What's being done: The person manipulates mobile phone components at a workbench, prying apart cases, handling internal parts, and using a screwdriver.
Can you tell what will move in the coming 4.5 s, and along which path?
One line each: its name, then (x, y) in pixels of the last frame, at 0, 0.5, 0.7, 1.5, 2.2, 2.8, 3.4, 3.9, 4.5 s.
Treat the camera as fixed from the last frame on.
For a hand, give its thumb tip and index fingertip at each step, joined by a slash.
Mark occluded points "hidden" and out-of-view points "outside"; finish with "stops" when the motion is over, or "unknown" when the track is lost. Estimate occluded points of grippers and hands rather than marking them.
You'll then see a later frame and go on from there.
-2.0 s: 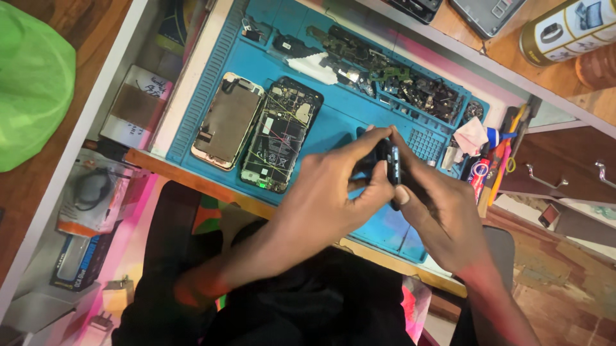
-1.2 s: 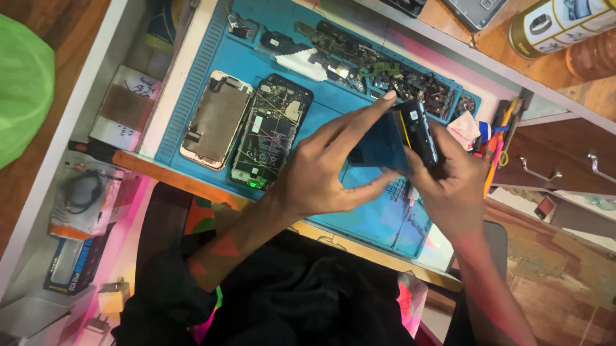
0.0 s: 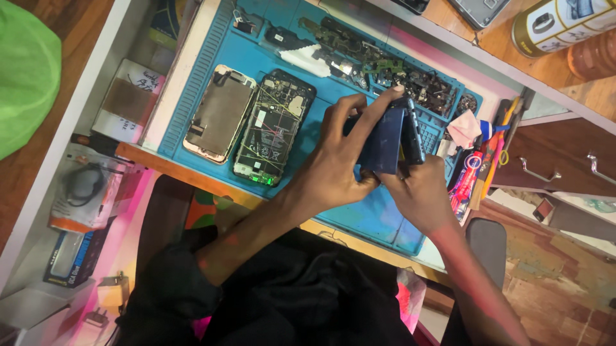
black phone body with white and yellow battery: (412, 135) (392, 135) (386, 148) (390, 171) (356, 155) (341, 166) (341, 166) (355, 159) (369, 153)
blue-grey phone back cover: (384, 140) (354, 146) (345, 155) (348, 170) (338, 154) (305, 183) (314, 173) (322, 174) (343, 152)
left hand: (376, 174)/(393, 94) (367, 154)/(364, 97) (359, 155)/(354, 107) (379, 175)/(367, 111) (341, 150)/(332, 78) (323, 136)/(321, 92) (310, 125)/(322, 92) (323, 122)/(322, 88) (348, 119)/(353, 85)
right hand: (378, 165)/(382, 159) (377, 158)/(380, 151) (372, 159)/(372, 152) (377, 176)/(390, 127) (358, 181)/(368, 146) (346, 188)/(347, 154) (348, 190)/(350, 157) (357, 186)/(368, 154) (363, 172)/(370, 144)

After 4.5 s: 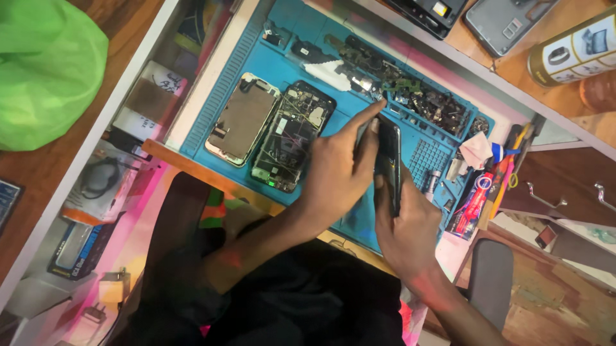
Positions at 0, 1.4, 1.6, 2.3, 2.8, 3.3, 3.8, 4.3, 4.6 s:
black phone body with white and yellow battery: (389, 163) (398, 163) (399, 165) (455, 145) (392, 163) (413, 161) (375, 149) (382, 150) (383, 153)
blue-grey phone back cover: (371, 159) (345, 166) (345, 169) (318, 162) (356, 143) stops
small black camera lens cover: hidden (387, 127) (387, 128) (456, 102) (390, 126) (417, 124) (374, 108) (379, 112) (382, 114)
left hand: (373, 129)/(380, 99) (348, 111)/(369, 106) (345, 113)/(367, 109) (325, 113)/(320, 86) (366, 121)/(369, 100) (372, 170)/(374, 154) (369, 164)/(356, 132) (374, 173)/(359, 135) (376, 174)/(361, 135)
right hand: (381, 182)/(391, 155) (401, 170)/(393, 158) (401, 171)/(394, 156) (459, 146)/(451, 129) (405, 166)/(401, 153) (427, 160)/(421, 147) (413, 174)/(420, 166) (418, 183)/(416, 168) (420, 182)/(416, 173)

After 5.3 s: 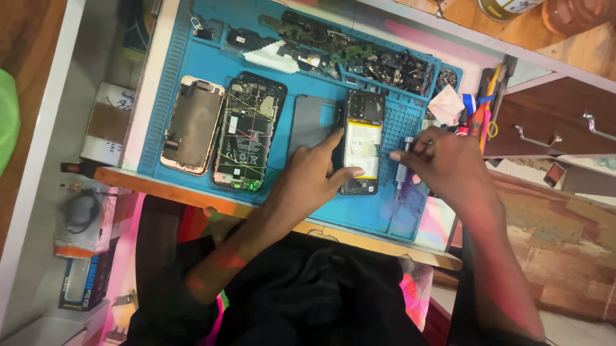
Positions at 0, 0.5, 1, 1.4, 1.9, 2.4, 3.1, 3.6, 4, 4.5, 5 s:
silver precision screwdriver: (402, 168) (419, 117) (422, 102) (419, 104) (415, 111) (414, 111) (415, 111) (416, 112) (413, 110) (414, 114) (417, 106)
left hand: (358, 172)/(343, 127) (351, 172)/(343, 127) (348, 180)/(341, 135) (347, 180)/(341, 136) (347, 185)/(341, 139) (346, 188)/(340, 139) (344, 177)/(340, 144) (342, 173)/(339, 146) (341, 173)/(338, 146) (343, 170)/(337, 142) (343, 177)/(340, 146)
right hand: (400, 155)/(421, 153) (433, 110)/(425, 82) (410, 101)/(443, 74) (405, 107)/(433, 76) (393, 112)/(412, 89) (425, 122)/(420, 82) (430, 122)/(432, 76) (437, 120)/(431, 78) (424, 116)/(429, 76) (407, 122)/(442, 83) (416, 111)/(450, 75)

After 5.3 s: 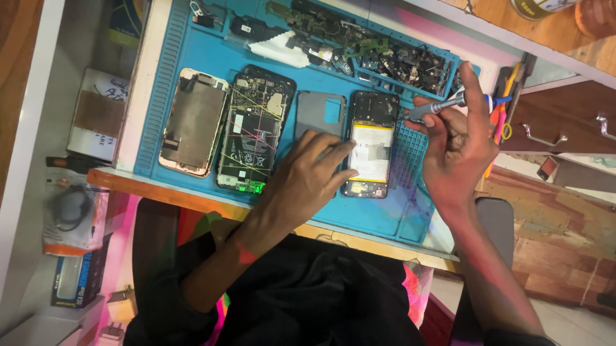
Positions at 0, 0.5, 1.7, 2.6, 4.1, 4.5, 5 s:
silver precision screwdriver: (436, 107) (434, 110) (431, 114) (414, 103) (406, 120) stops
left hand: (353, 177)/(350, 144) (353, 176)/(350, 142) (351, 175)/(350, 144) (353, 163)/(353, 137) (370, 124)/(366, 122) (373, 127)/(369, 119) (369, 118)/(369, 115)
right hand: (429, 109)/(469, 72) (430, 113)/(469, 76) (455, 124)/(450, 81) (382, 136)/(389, 91) (396, 142)/(389, 131) (400, 145)/(391, 134) (391, 140)/(384, 124)

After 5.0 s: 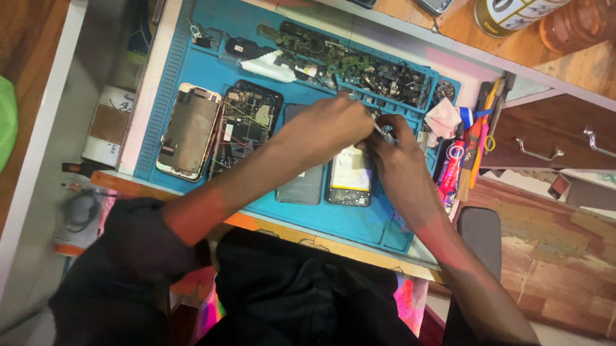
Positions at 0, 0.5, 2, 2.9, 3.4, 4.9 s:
silver precision screwdriver: (382, 132) (376, 121) (394, 119) (388, 115) (367, 122) (377, 131)
small black camera lens cover: hidden (294, 111) (314, 128) (314, 126) (307, 127) (307, 127)
left hand: (348, 129)/(349, 126) (290, 113)/(294, 95) (321, 141)/(313, 119) (322, 143)/(321, 110) (336, 177)/(332, 148) (337, 181)/(334, 148)
right hand: (369, 149)/(362, 134) (359, 146)/(359, 117) (388, 122)/(407, 87) (372, 124)/(406, 88) (368, 127)/(369, 112) (383, 137)/(385, 107)

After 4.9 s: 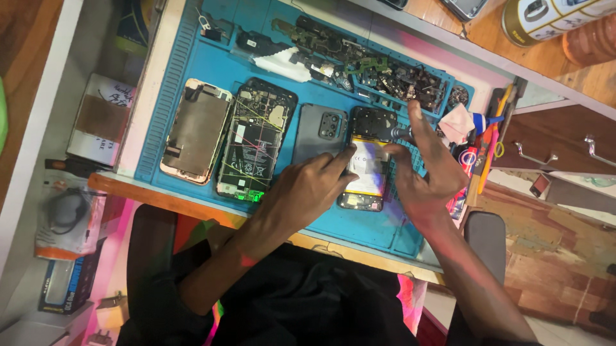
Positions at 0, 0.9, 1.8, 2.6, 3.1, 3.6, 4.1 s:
silver precision screwdriver: (402, 134) (403, 131) (406, 129) (405, 126) (406, 124) (394, 140) (390, 140)
left hand: (354, 182)/(351, 148) (350, 182)/(354, 161) (347, 171)/(347, 146) (346, 173)/(346, 157) (345, 173)/(345, 157) (347, 173)/(343, 154) (342, 162)/(337, 152)
right hand: (405, 139)/(415, 110) (410, 136)/(417, 107) (400, 138)/(441, 102) (406, 135)/(435, 97) (407, 134)/(435, 97) (393, 149)/(433, 107) (388, 147)/(433, 107)

